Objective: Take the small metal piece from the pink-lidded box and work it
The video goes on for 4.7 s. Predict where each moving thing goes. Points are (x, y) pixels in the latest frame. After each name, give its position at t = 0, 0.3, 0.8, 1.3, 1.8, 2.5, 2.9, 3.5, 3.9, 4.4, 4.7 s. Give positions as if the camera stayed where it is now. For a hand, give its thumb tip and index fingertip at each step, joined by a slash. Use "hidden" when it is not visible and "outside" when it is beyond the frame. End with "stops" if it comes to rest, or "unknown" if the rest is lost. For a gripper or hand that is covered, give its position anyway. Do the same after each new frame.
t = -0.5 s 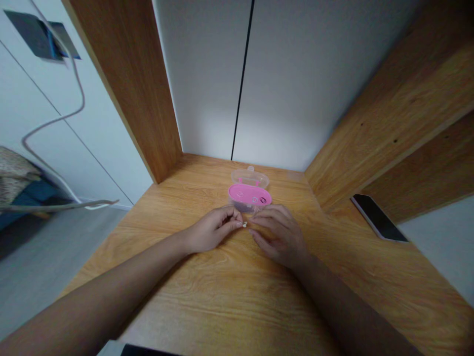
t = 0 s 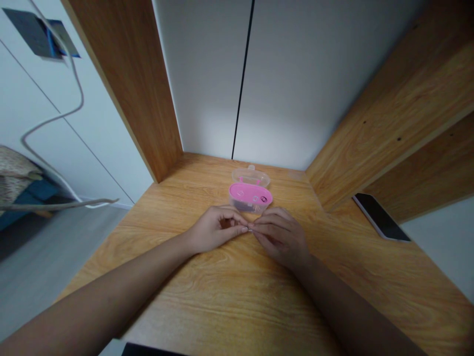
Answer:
small metal ring: (248, 227) (249, 228) (246, 219) (246, 222) (247, 224) (245, 218) (239, 208) (245, 224) (245, 225) (232, 208) hidden
small metal ring: hidden (252, 228) (249, 221) (249, 223) (250, 226) (253, 219) (261, 211) (248, 225) (248, 226) (256, 209) (253, 192)
left hand: (248, 230)/(249, 230) (249, 230)/(250, 230) (245, 221)/(245, 224) (246, 223)/(245, 226) (247, 226)/(244, 230) (246, 222)/(244, 226) (240, 209)/(238, 216) (246, 228)/(245, 228) (246, 228)/(244, 230) (235, 207)/(236, 222) (227, 200)/(229, 212)
right hand: (255, 229)/(250, 231) (253, 229)/(248, 226) (256, 229)/(249, 228) (255, 226)/(247, 226) (252, 229)/(245, 224) (256, 223)/(251, 220) (262, 216)/(261, 214) (252, 228)/(247, 226) (250, 229)/(244, 226) (261, 217)/(258, 213) (257, 193)/(257, 191)

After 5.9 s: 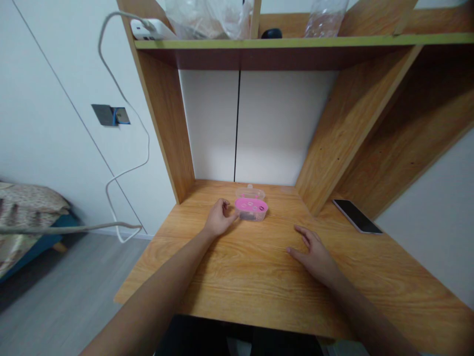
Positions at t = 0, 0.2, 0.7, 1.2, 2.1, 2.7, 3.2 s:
left hand: (238, 213)/(231, 206) (245, 220)/(234, 202) (245, 220)/(239, 206) (245, 219)/(239, 207) (245, 219)/(239, 208) (244, 220)/(237, 207) (241, 219)/(230, 200)
right hand: (289, 246)/(293, 227) (273, 229)/(282, 208) (262, 217)/(269, 191) (260, 219)/(265, 195) (250, 214)/(251, 203) (247, 217)/(252, 204) (259, 216)/(264, 199)

